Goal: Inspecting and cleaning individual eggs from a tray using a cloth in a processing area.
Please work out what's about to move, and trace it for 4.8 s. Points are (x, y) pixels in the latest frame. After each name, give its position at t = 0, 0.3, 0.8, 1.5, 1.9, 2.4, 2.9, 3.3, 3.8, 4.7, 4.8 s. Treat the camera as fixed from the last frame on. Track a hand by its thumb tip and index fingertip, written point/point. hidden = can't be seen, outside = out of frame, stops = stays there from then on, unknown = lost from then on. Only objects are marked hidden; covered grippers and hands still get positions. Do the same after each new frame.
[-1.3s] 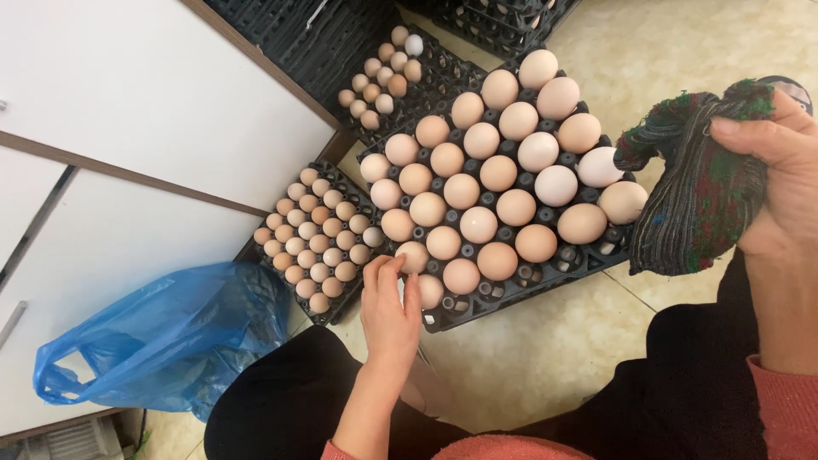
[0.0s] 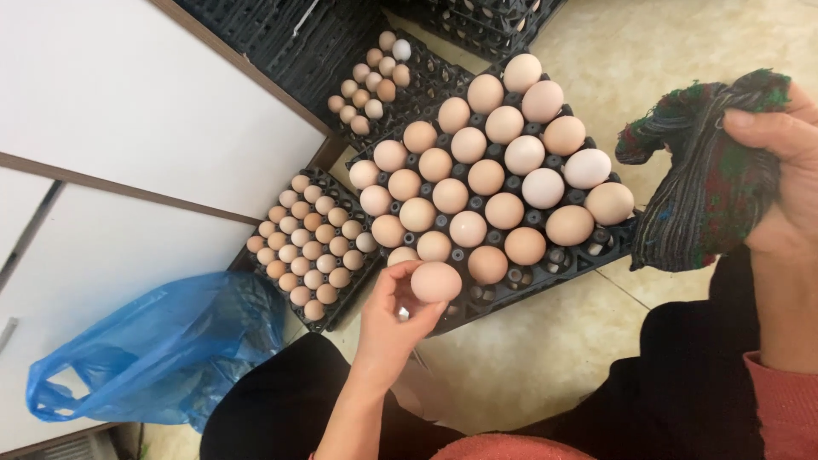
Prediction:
dark cloth with green and red pattern: (706, 176) (713, 172) (711, 174) (728, 170) (607, 244) (558, 253) (573, 241) (547, 261) (547, 247) (517, 232) (511, 241)
pinkish egg: (436, 281) (444, 284) (456, 278) hidden hidden hidden hidden hidden hidden hidden hidden
light brown egg: (487, 264) (487, 264) (487, 264) (474, 265) (496, 258) (506, 257) (499, 259) (506, 261) (500, 253) (482, 267) (481, 267)
left hand: (443, 308)/(425, 266) (446, 310)/(435, 265) (473, 291)/(468, 243) (477, 297)/(462, 243) (503, 284)/(477, 247) (523, 289)/(489, 247) (516, 296)/(478, 247) (519, 291)/(484, 255) (512, 280)/(484, 249) (457, 254)/(499, 258) (458, 252)/(501, 260)
right hand: (738, 127)/(740, 99) (741, 125)/(752, 97) (746, 124)/(760, 97) (762, 124)/(775, 97) (596, 226)/(584, 184) (549, 223)/(555, 206) (566, 203)/(553, 166) (535, 219)/(543, 200) (544, 207)/(549, 181) (514, 265)/(516, 228) (510, 252)/(513, 226)

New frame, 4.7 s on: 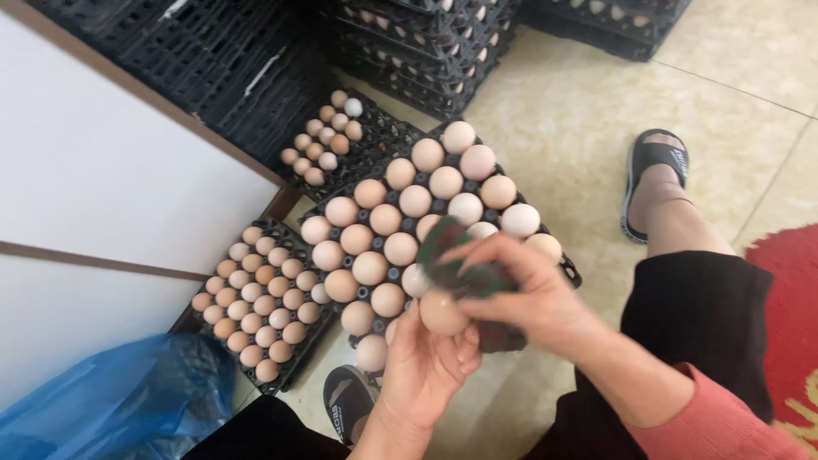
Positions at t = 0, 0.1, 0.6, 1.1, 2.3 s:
dark cloth with green and red pattern: (470, 279) (466, 286) (691, 212) (682, 216) (677, 226)
left hand: (418, 300)/(458, 302) (419, 298)/(460, 304) (447, 330)/(430, 296) (482, 317)/(473, 284) (488, 308)/(477, 271)
right hand: (470, 310)/(469, 275) (466, 297)/(467, 272) (748, 164)/(714, 142) (736, 168)/(708, 143) (719, 185)/(701, 155)

